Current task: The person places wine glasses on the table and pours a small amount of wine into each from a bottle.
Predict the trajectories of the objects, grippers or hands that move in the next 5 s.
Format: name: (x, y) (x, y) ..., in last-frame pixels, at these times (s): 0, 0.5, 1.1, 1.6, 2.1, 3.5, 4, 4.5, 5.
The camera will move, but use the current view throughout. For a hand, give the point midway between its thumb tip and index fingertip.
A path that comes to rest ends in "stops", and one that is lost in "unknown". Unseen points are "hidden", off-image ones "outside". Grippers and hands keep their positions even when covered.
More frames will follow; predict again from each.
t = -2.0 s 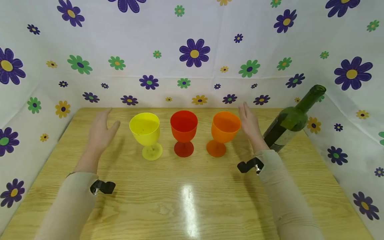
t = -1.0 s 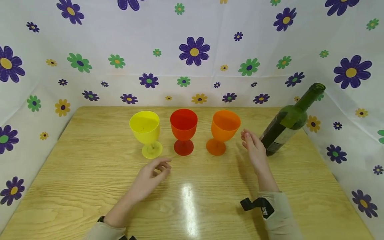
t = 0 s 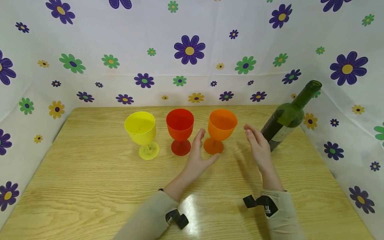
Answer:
green wine bottle: (283, 121) (283, 121) (283, 121) (281, 121) (282, 121) (274, 124) (278, 129) stops
left hand: (211, 140) (216, 134) (218, 128) stops
right hand: (246, 128) (246, 128) (295, 122) (287, 124) (281, 121) (272, 122) stops

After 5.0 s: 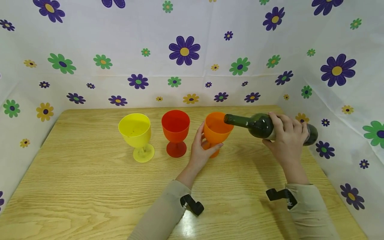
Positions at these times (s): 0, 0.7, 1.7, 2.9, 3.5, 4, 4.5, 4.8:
green wine bottle: (275, 128) (280, 125) (282, 123) stops
right hand: (266, 125) (268, 121) (270, 119) stops

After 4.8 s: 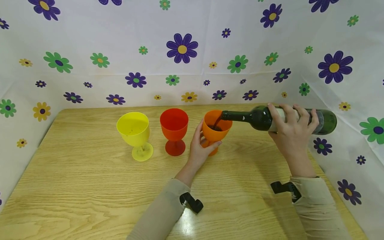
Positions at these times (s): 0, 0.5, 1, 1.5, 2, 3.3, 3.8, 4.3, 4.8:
green wine bottle: (281, 119) (281, 119) (281, 118) (281, 119) (280, 121) (268, 131) (262, 134) (264, 131) (262, 129)
right hand: (269, 115) (269, 114) (269, 114) (268, 114) (267, 116) (259, 126) (256, 129) (260, 126) (259, 124)

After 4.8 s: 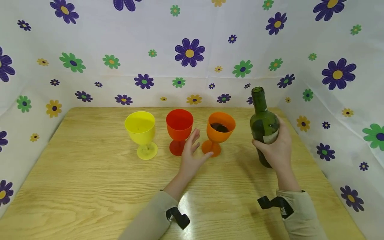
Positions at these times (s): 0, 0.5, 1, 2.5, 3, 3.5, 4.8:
green wine bottle: (265, 132) (261, 124) (258, 115) (233, 102) (233, 101) (230, 98) (222, 95)
left hand: (206, 140) (181, 149) (175, 139) (180, 124) (183, 126) stops
right hand: (262, 127) (257, 121) (255, 114) (231, 102) (227, 102) (226, 99) (216, 98)

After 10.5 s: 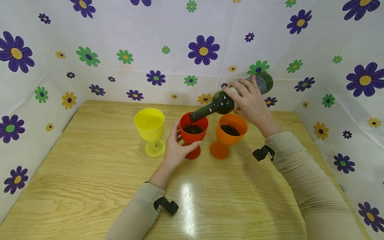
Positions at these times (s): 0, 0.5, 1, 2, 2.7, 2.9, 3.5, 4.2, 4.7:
green wine bottle: (235, 96) (233, 96) (231, 98) (236, 97) (253, 100) (253, 100) (245, 98) (231, 86) (214, 84)
left hand: (193, 129) (193, 129) (193, 129) (191, 128) (183, 135) (176, 140) (143, 129) (151, 125) (153, 125)
right hand: (228, 101) (227, 101) (226, 101) (235, 98) (249, 98) (249, 98) (243, 98) (229, 87) (214, 87)

